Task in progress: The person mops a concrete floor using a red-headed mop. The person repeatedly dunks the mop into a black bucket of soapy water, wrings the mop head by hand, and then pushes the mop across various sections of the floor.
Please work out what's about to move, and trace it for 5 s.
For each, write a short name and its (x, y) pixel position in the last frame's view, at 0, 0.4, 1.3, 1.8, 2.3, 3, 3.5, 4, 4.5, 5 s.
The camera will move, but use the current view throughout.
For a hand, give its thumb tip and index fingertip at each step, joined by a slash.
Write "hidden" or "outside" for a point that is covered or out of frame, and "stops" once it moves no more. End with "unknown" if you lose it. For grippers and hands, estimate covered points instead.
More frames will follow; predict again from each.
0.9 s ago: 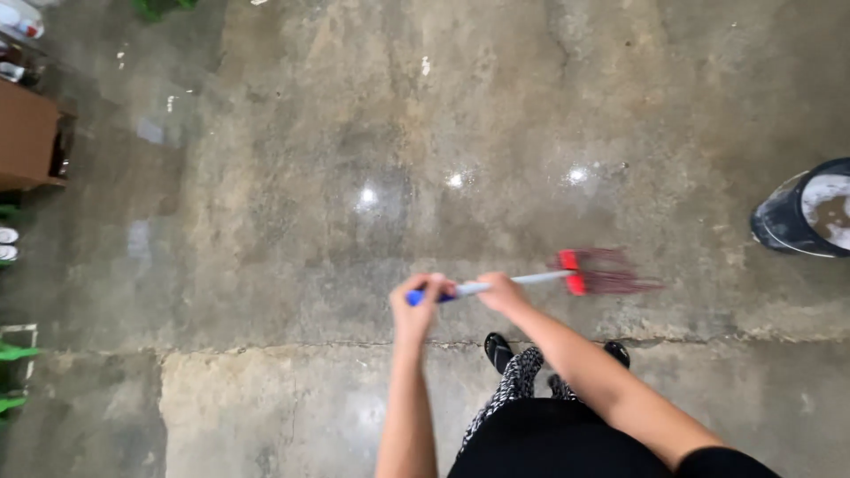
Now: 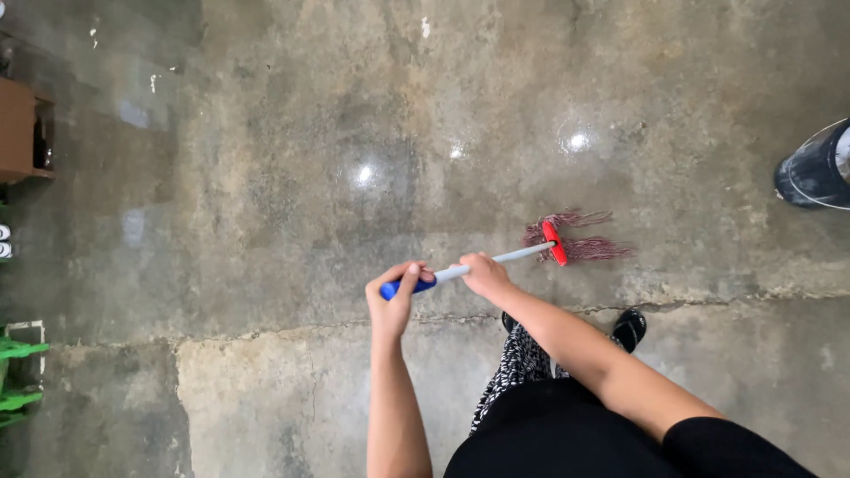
red-headed mop: (513, 255) (640, 261) (653, 246) (499, 242) (576, 249) (474, 237) (413, 247) (481, 248) (372, 247) (412, 247)
left hand: (420, 265)/(429, 268) (544, 270)/(550, 276) (566, 249)/(570, 250) (402, 252)/(412, 247) (474, 235)/(481, 251) (376, 221)/(382, 243) (311, 260)/(325, 280) (371, 230)/(378, 249) (254, 246)/(268, 266) (315, 234)/(319, 251)
right hand: (454, 268)/(466, 274) (561, 267)/(575, 274) (586, 253)/(585, 250) (467, 262)/(458, 260) (524, 249)/(514, 244) (448, 242)/(440, 232) (388, 267)/(383, 263) (452, 256)/(442, 247) (351, 257)/(348, 252) (383, 256)/(393, 237)

